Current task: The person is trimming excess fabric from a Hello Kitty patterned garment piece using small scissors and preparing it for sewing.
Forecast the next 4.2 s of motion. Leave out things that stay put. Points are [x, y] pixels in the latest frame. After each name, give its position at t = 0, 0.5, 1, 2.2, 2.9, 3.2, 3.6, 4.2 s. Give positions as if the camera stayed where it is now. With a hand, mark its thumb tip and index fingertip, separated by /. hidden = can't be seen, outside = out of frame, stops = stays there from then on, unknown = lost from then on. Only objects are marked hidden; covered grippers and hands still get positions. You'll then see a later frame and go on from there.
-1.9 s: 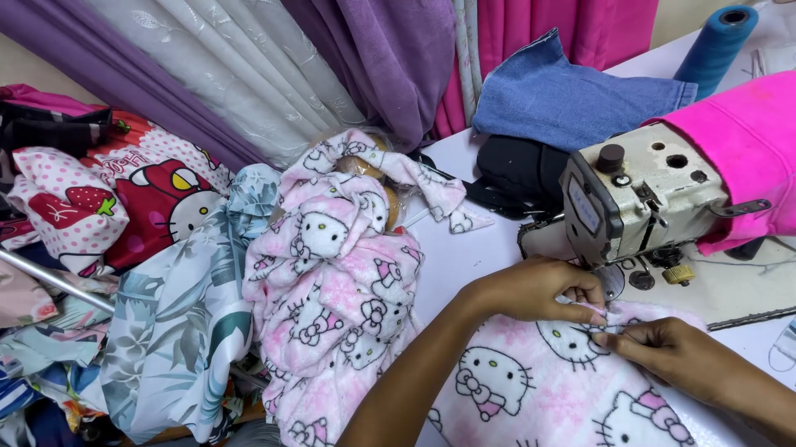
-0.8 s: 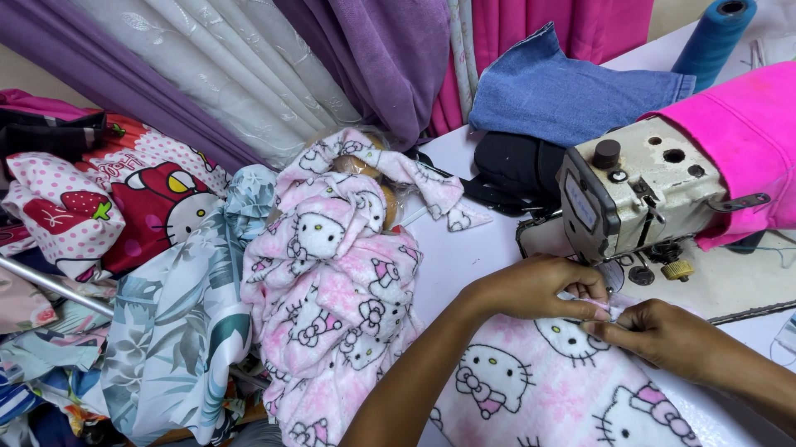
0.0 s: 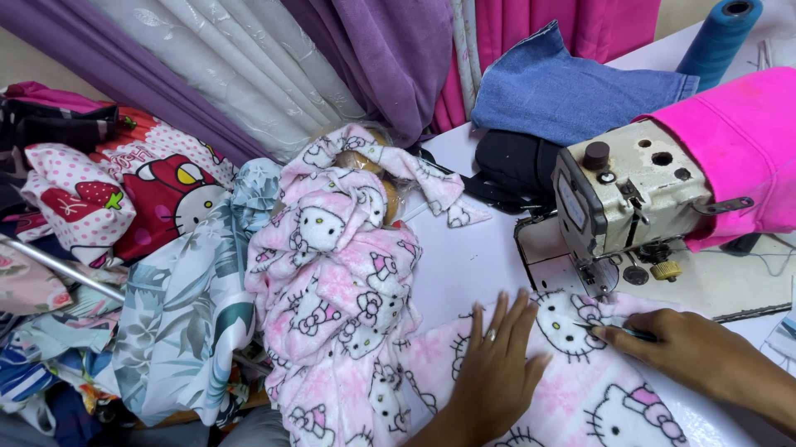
pink Hello Kitty fleece panel: [557, 387] [534, 409] [538, 407] [540, 401] [547, 402] [546, 401] [541, 402] [536, 397]
blue-handled thread snips: [628, 332] [659, 404] [672, 381] [597, 324] hidden hidden hidden hidden
narrow pink fleece offcut strip: [641, 305] [643, 320] [645, 311] [606, 305] [594, 303] [594, 302] [585, 299] [573, 288]
left hand: [548, 355]/[536, 304] [555, 428]/[543, 372] [538, 328]/[544, 305] [569, 323]/[575, 281] [568, 322]/[574, 279] [570, 321]/[573, 279] [565, 313]/[566, 272] [563, 303]/[555, 265]
right hand: [600, 332]/[628, 354] [624, 406]/[661, 406] [637, 381]/[663, 385] [589, 333]/[620, 365] [592, 332]/[641, 344] [582, 335]/[631, 341] [565, 331]/[618, 335] [547, 325]/[597, 324]

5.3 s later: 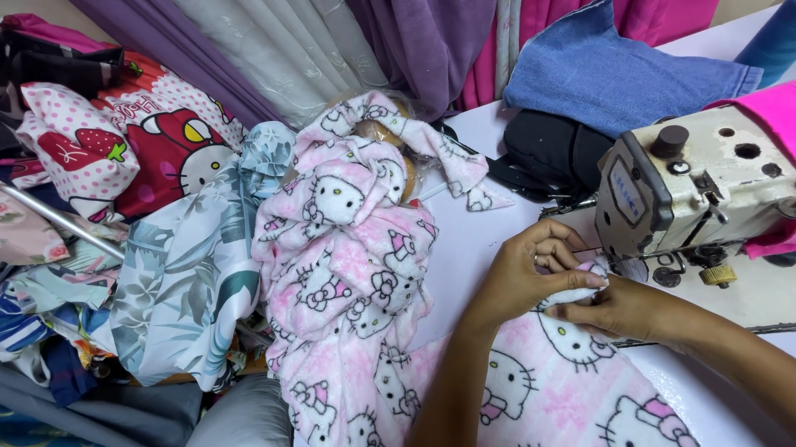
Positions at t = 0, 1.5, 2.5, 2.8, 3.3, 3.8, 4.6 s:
pink Hello Kitty fleece panel: [547, 395] [507, 374] [508, 379] stops
narrow pink fleece offcut strip: [587, 276] [539, 269] [537, 274] [535, 274] [535, 278] [537, 276] [532, 261]
left hand: [598, 280]/[579, 251] [505, 327]/[522, 268] [504, 324]/[523, 301] [504, 329]/[524, 303] [505, 334]/[527, 301] [506, 335]/[528, 293] [487, 286]/[480, 235]
right hand: [547, 314]/[589, 319] [538, 308]/[587, 325] [535, 312]/[574, 339] [533, 313]/[582, 319] [529, 318]/[567, 331] [537, 318]/[580, 335] [570, 305]/[582, 337]

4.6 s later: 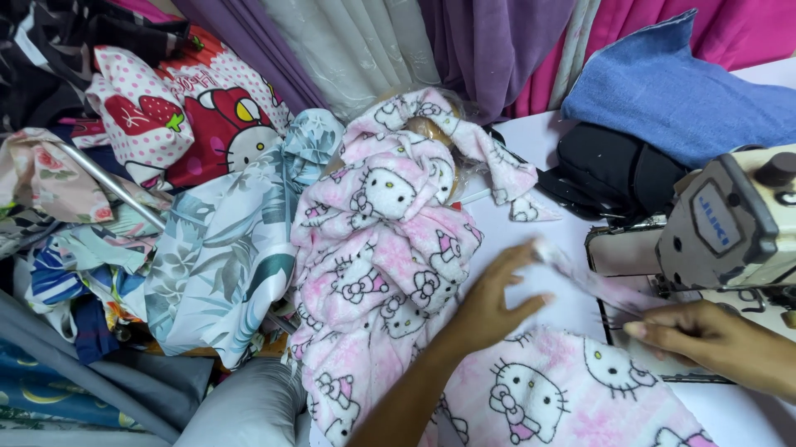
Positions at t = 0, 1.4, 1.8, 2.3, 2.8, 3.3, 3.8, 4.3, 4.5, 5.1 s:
pink Hello Kitty fleece panel: [547, 400] [554, 365] [549, 358] [555, 380] [563, 369] [567, 352] [568, 361] [567, 367] [567, 365] [575, 368]
blue-handled thread snips: hidden [736, 423] outside [661, 431] [607, 353] outside outside [743, 393] [769, 350] [783, 374]
narrow pink fleece offcut strip: [585, 278] [520, 229] stops
left hand: [549, 298]/[543, 244] outside outside outside/[543, 444] [503, 440]/[495, 392] outside outside outside [500, 378]/[528, 358] [527, 288]/[509, 274]
right hand: [627, 329]/[637, 365] [734, 426]/[737, 431] outside/[647, 427] [666, 434]/[639, 370] [618, 360]/[595, 306] outside/[613, 440] outside [724, 389]/[717, 373] [739, 377]/[723, 370] outside

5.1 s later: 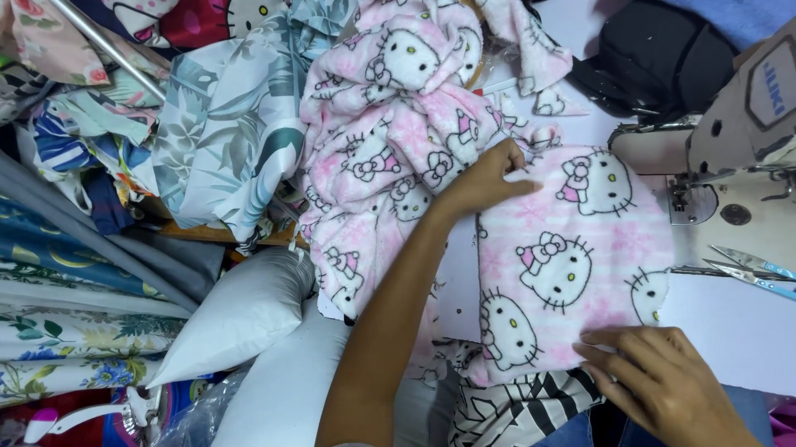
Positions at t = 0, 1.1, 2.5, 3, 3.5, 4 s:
pink Hello Kitty fleece panel: [570, 263] [574, 264] [571, 267] [555, 266] [566, 232] [561, 257]
left hand: [538, 183]/[522, 169] [546, 166]/[548, 165] [537, 168]/[530, 159] [519, 164]/[511, 163] [526, 178]/[537, 147] [505, 231]/[494, 197]
right hand: [591, 377]/[576, 349] [591, 371]/[587, 353] [583, 386]/[566, 322] [575, 280]/[590, 233] [550, 204]/[568, 158] [576, 160]/[595, 125]

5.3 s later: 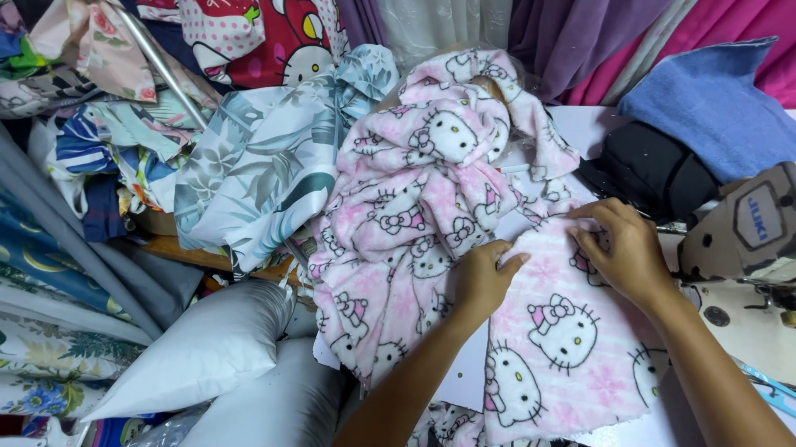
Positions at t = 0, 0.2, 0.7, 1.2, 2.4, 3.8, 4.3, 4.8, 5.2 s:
pink Hello Kitty fleece panel: [570, 329] [569, 329] [566, 331] [567, 332] [570, 330] [570, 353] [567, 349] [575, 333] [576, 332]
narrow pink fleece offcut strip: [547, 199] [547, 199] [547, 199] [547, 199] [564, 203] [588, 171] stops
left hand: [529, 255]/[511, 247] [532, 258]/[515, 251] [532, 262]/[514, 256] [537, 246]/[527, 238] [573, 286]/[563, 237] [574, 303]/[581, 269] [578, 290]/[584, 247] [613, 290]/[607, 241] [587, 283]/[593, 247]
right hand: [573, 230]/[570, 216] [555, 232]/[550, 218] [550, 241]/[543, 229] [565, 239]/[564, 234] [581, 217]/[598, 205] [625, 173]/[631, 150] [594, 330]/[625, 276] [602, 392]/[642, 332] [709, 409]/[722, 355]

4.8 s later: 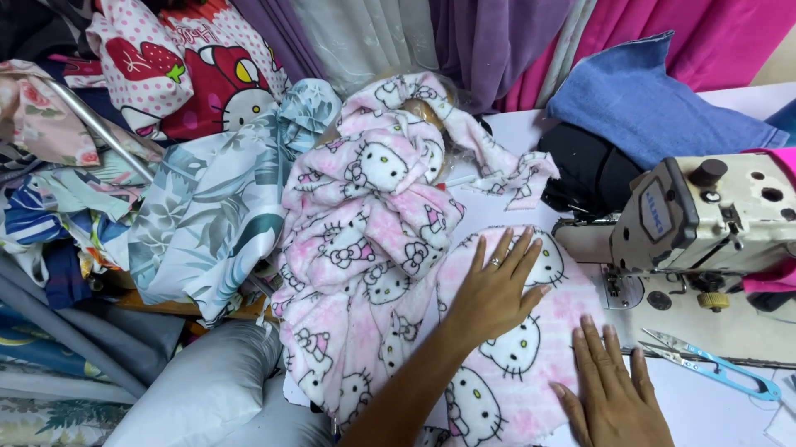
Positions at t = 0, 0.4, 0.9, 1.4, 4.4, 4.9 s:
pink Hello Kitty fleece panel: [520, 335] [520, 334] [521, 337] [511, 346] [534, 352] [534, 354]
left hand: [549, 288]/[541, 241] [523, 286]/[526, 250] [556, 354]/[575, 308] [577, 341]/[566, 288] outside outside
right hand: [550, 390]/[578, 326] [649, 392]/[654, 338] [627, 415]/[618, 355] [710, 383]/[710, 365] unknown

